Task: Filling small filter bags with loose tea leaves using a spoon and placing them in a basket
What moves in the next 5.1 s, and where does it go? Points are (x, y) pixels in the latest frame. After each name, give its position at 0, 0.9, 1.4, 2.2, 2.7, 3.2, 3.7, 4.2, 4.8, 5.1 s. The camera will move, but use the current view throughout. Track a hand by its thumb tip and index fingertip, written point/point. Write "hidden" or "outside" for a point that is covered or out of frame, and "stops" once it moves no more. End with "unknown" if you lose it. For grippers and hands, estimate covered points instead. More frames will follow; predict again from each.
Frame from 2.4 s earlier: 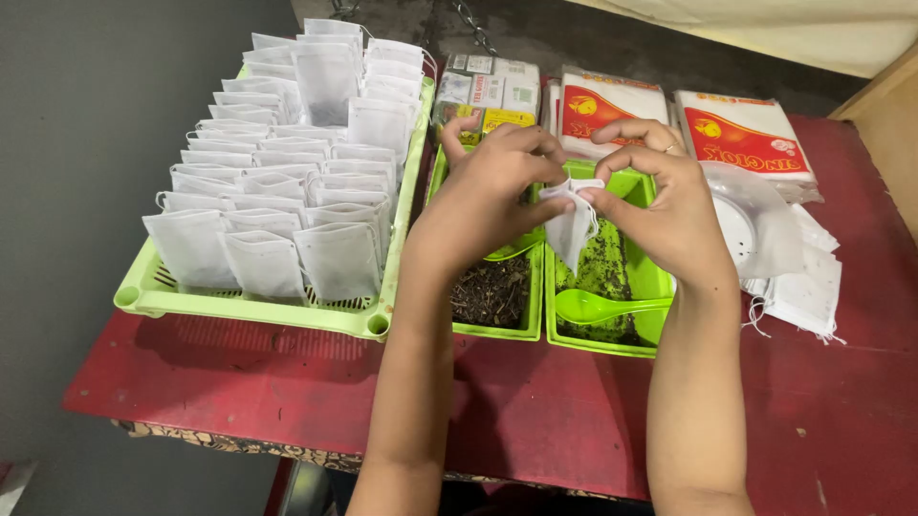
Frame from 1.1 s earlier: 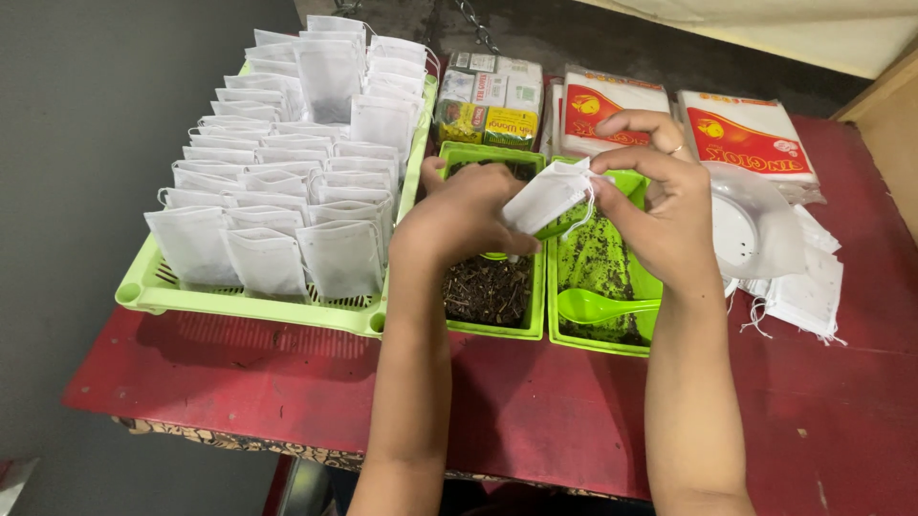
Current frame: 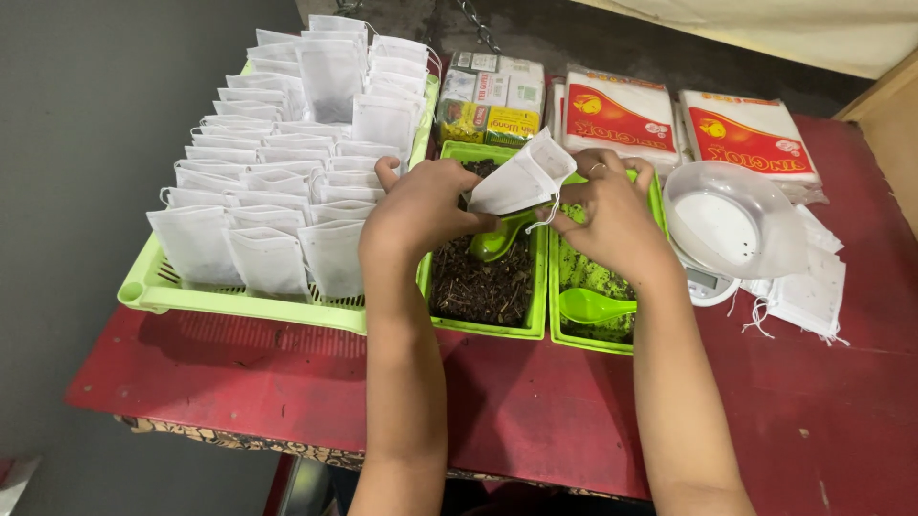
white drawstring filter bag: (522, 176) (524, 176) (502, 193) (498, 203) (525, 183) (503, 173) (501, 166) (515, 169) (540, 172) (560, 182)
green plastic spoon: (516, 225) (532, 229) (581, 199) (610, 189) (608, 151) (608, 126) (591, 173) (528, 233) (522, 241) (522, 241)
left hand: (494, 223)/(477, 210) (497, 226)/(479, 212) (456, 222)/(464, 218) (465, 226)/(456, 221) (509, 228)/(481, 217) (497, 218)/(466, 225) (495, 217)/(462, 226) (502, 221)/(478, 232) (548, 240)/(502, 211) (540, 239)/(528, 173)
right hand: (540, 218)/(553, 212) (564, 210)/(565, 208) (624, 175)/(627, 185) (682, 153)/(673, 178) (647, 148)/(642, 148) (680, 138)/(667, 126) (615, 167)/(617, 165) (555, 212)/(576, 202) (566, 173)/(570, 177) (584, 179)/(587, 177)

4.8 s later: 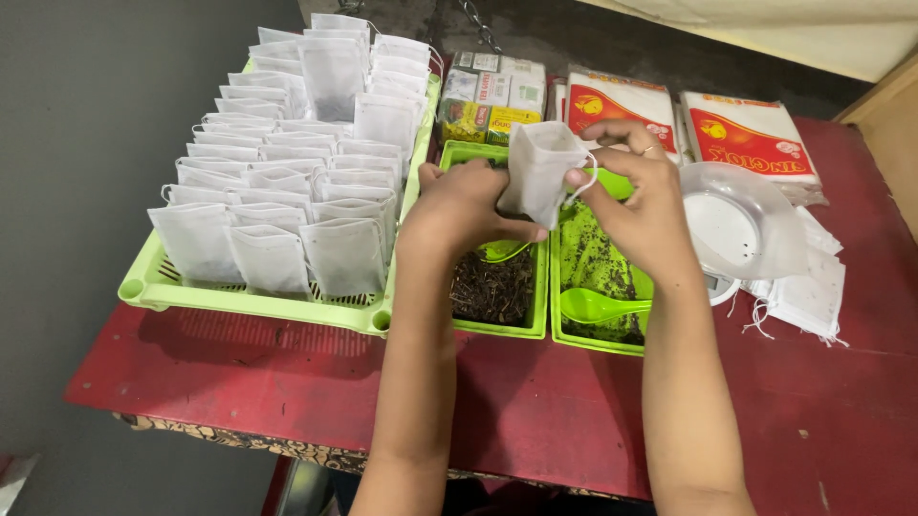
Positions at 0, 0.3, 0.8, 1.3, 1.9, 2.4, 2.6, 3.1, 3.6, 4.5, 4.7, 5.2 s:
white drawstring filter bag: (542, 172) (562, 183) (581, 159) (593, 137) (603, 134) (590, 159) (596, 173) (593, 177) (593, 177) (598, 158) (587, 176) (590, 154)
left hand: (550, 241)/(503, 211) (542, 240)/(530, 173) (567, 194)/(547, 178) (565, 208)/(553, 186) (557, 199)/(546, 202) (558, 212)/(545, 189) (561, 223)/(558, 199) (556, 222)/(538, 218) (581, 233)/(581, 207) (561, 211)/(545, 201) (568, 226)/(557, 217) (575, 165)/(568, 154)
right hand: (568, 174)/(572, 177) (587, 180)/(589, 178) (566, 203)/(570, 176) (584, 197)/(573, 181) (582, 194)/(580, 181) (577, 209)/(569, 178) (577, 193)/(584, 144) (592, 182)/(603, 134) (589, 166)/(601, 152) (584, 189)/(608, 133) (573, 201)/(586, 171) (574, 180)/(572, 161)

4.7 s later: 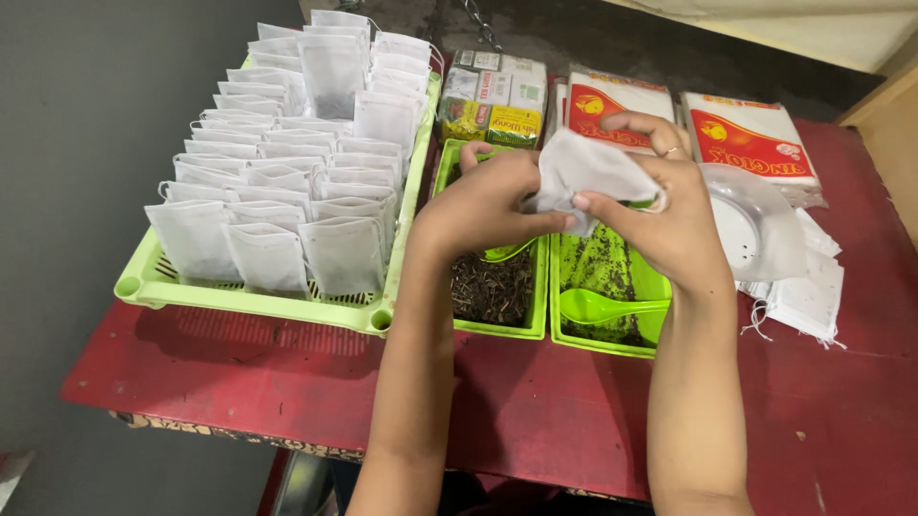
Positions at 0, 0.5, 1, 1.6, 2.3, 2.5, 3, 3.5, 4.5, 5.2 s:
white drawstring filter bag: (588, 175) (591, 153) (597, 142) (585, 179) (595, 202) (592, 202) (579, 197) (568, 204) (560, 199) (545, 199)
left hand: (568, 225)/(557, 216) (576, 164)/(569, 153) (570, 198)/(558, 190) (600, 174)/(591, 149) (594, 185)/(583, 138) (596, 186)/(571, 151) (560, 159)/(560, 160) (562, 170)/(559, 168) (548, 176)/(559, 171) (539, 250)/(529, 206)
right hand: (574, 200)/(587, 170) (574, 179)/(572, 159) (583, 170)/(586, 159) (573, 201)/(598, 196) (597, 177)/(617, 175) (587, 176)/(615, 177) (577, 173)/(595, 166) (593, 173)/(593, 166) (588, 178)/(593, 170) (579, 187)/(586, 175)

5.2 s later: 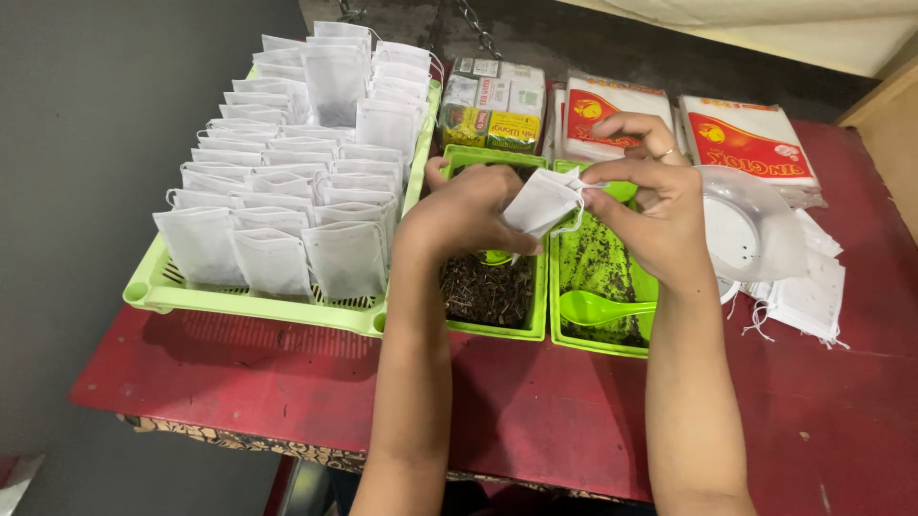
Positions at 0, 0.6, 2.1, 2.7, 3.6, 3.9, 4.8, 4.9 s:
white drawstring filter bag: (542, 202) (502, 173) (509, 176) (503, 184) (506, 197) (490, 192) (553, 169) (556, 162)
green plastic spoon: (503, 257) (525, 242) (525, 233) (554, 217) (578, 152) (607, 122) (524, 242) (524, 242)
left hand: (538, 252)/(527, 209) (494, 219)/(469, 216) (500, 221)/(477, 208) (487, 223)/(468, 208) (502, 236)/(487, 224) (497, 222)/(489, 223) (534, 191)/(524, 194) (542, 195)/(528, 200)
right hand: (575, 189)/(582, 178) (553, 222)/(559, 215) (536, 231)/(538, 225) (579, 191)/(585, 207) (625, 156)/(619, 152) (669, 132)/(652, 123) (545, 190)/(562, 179) (554, 179)/(566, 175)

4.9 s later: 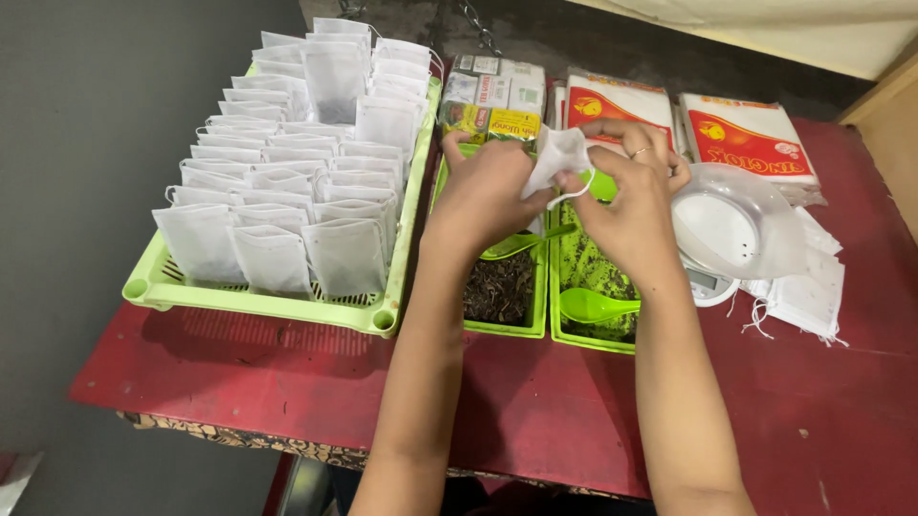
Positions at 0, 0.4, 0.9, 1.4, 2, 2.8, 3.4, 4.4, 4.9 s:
white drawstring filter bag: (556, 162) (575, 175) (603, 145) (597, 156) (586, 155) (589, 150) (570, 152) (727, 162) (777, 180)
left hand: (543, 195)/(529, 200) (548, 205)/(545, 182) (573, 173)/(571, 157) (577, 232)/(564, 193) (575, 221)/(580, 156) (568, 169)/(565, 156) (528, 151)/(528, 154) (699, 162)/(692, 162) (750, 174)/(741, 177)
right hand: (555, 179)/(567, 175) (604, 164)/(600, 167) (581, 193)/(582, 184) (580, 202)/(583, 168) (586, 171)/(591, 153) (589, 163)/(588, 156) (587, 173)/(598, 160) (745, 184)/(758, 179) (797, 200)/(806, 198)

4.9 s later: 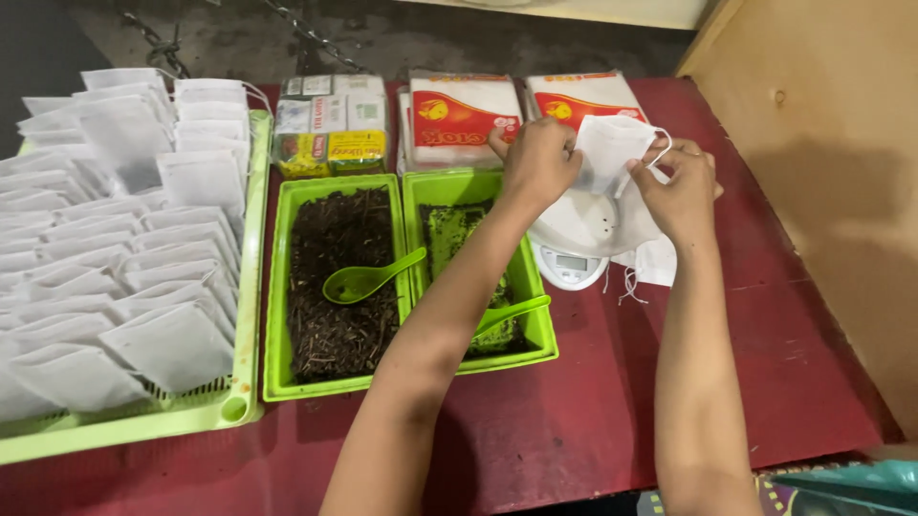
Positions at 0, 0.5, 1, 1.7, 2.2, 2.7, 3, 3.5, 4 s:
white drawstring filter bag: (608, 153) (593, 169) (588, 163) (588, 164) (588, 164) (597, 167) (601, 162) (509, 108) (256, 108)
left hand: (579, 155)/(573, 158) (561, 165)/(559, 161) (557, 155)/(554, 146) (537, 145)/(529, 137) (562, 137)/(555, 138) (573, 158)/(568, 157) (574, 156)/(567, 154) (464, 98)/(475, 103) (201, 103)/(213, 99)
right hand: (630, 168)/(639, 164) (619, 179)/(624, 176) (627, 175)/(626, 168) (653, 176)/(651, 168) (644, 167)/(636, 158) (618, 174)/(628, 168) (623, 171)/(636, 170) (538, 113)/(547, 107) (283, 110)/(291, 107)

